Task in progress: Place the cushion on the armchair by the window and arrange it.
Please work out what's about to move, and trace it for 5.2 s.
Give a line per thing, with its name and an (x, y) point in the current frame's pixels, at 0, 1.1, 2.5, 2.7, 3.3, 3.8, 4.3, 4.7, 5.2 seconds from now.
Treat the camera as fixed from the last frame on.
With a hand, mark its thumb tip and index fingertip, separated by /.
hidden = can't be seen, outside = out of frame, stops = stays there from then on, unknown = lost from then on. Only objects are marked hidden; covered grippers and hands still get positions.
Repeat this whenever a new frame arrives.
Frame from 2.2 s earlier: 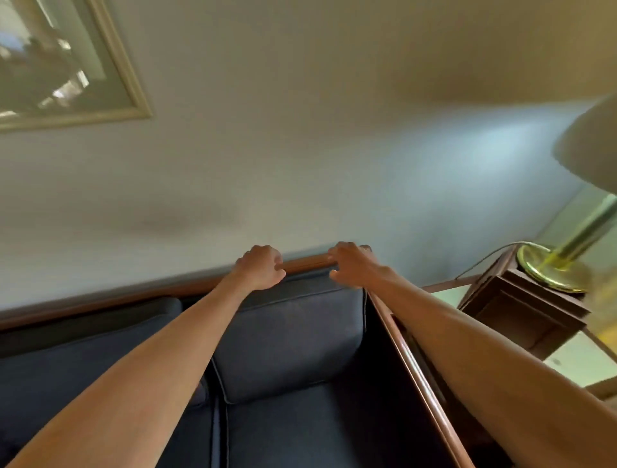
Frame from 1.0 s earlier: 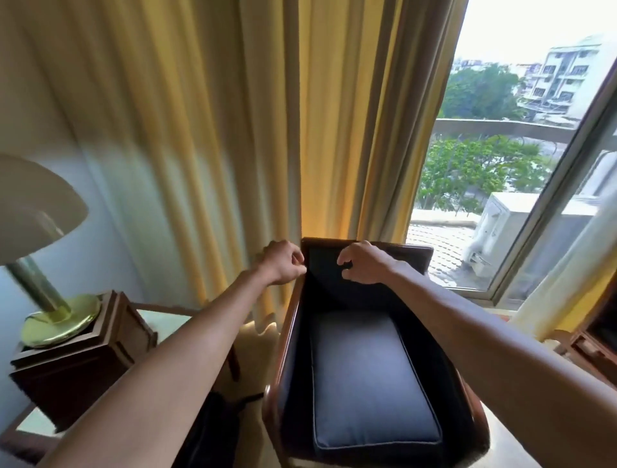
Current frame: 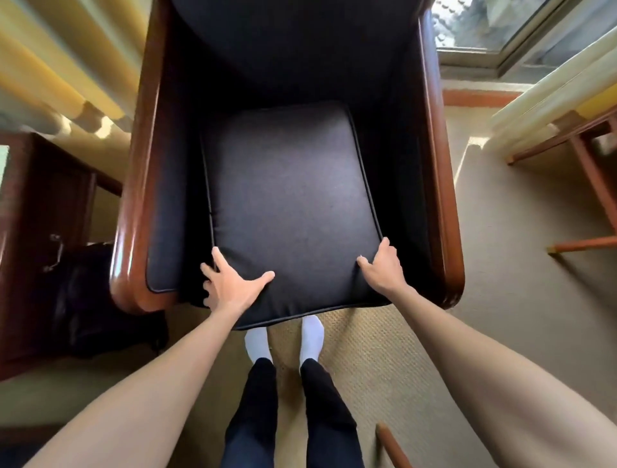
black leather cushion: (287, 212) (260, 115) (221, 80) (186, 110) (194, 116) (275, 158) (272, 194) (305, 132) outside
left hand: (274, 273)/(218, 248) outside (180, 167)/outside (193, 169)/(67, 4) (157, 89)/outside (171, 190)/(93, 80) (219, 258)/(207, 165) (225, 171)/(242, 87) (218, 19)/outside
right hand: (359, 258)/(386, 243) outside/(407, 27) outside (251, 24)/outside (324, 118)/(300, 24) (318, 167)/(288, 82) (350, 202)/(306, 125) (385, 164)/(366, 92) (366, 41)/outside

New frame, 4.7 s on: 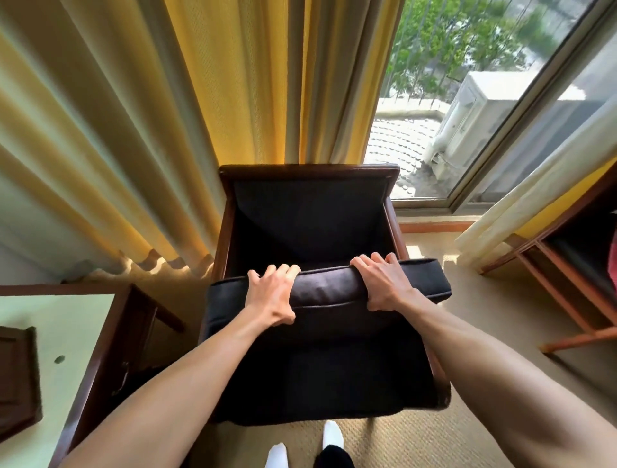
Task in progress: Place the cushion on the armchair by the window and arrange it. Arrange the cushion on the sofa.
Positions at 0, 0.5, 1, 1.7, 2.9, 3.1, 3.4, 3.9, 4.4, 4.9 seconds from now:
black leather cushion: (328, 294) (319, 221) (313, 215) (312, 201) (262, 207) hidden hidden hidden hidden hidden
left hand: (287, 318)/(294, 273) (278, 236)/(290, 205) (273, 231)/(285, 200) (282, 220)/(282, 183) outside unknown
right hand: (373, 307)/(357, 269) (353, 239)/(343, 210) (340, 233)/(343, 197) (340, 206)/(347, 176) (61, 144)/(45, 125) outside unknown

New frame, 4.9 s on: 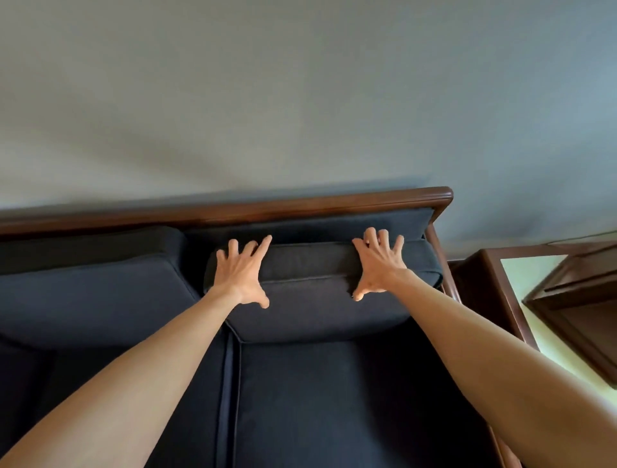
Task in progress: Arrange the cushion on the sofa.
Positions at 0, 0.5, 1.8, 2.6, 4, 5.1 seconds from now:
dark grey back cushion: (318, 288) (321, 279) (314, 293) (318, 325) (335, 418) (325, 290)
left hand: (268, 306)/(266, 238) (269, 298)/(265, 243) (196, 295)/(184, 250) (242, 364)/(251, 301) (274, 405)/(294, 334) (279, 298)/(283, 249)
right hand: (354, 300)/(357, 241) (358, 289)/(358, 235) (269, 294)/(265, 233) (313, 278)/(388, 281) (344, 450)/(338, 357) (364, 292)/(352, 240)

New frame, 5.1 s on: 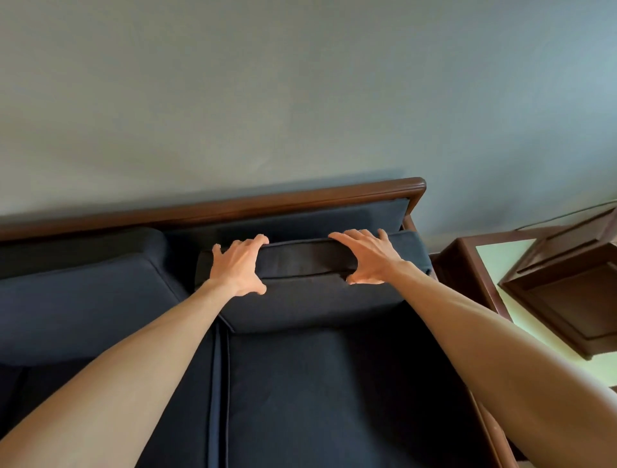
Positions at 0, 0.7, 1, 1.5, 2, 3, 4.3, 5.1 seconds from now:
dark grey back cushion: (308, 282) (309, 267) stops
dark grey back cushion: (82, 299) (82, 299) (82, 299) (82, 299) (65, 309) (49, 302) outside outside
left hand: (264, 291)/(266, 243) (258, 274)/(259, 223) (232, 266)/(232, 238) (13, 293)/(20, 244) outside outside outside outside
right hand: (346, 281)/(332, 231) (354, 250)/(352, 217) (333, 256)/(330, 226) (89, 273)/(93, 241) (89, 312)/(94, 244) (105, 291)/(99, 239) outside outside

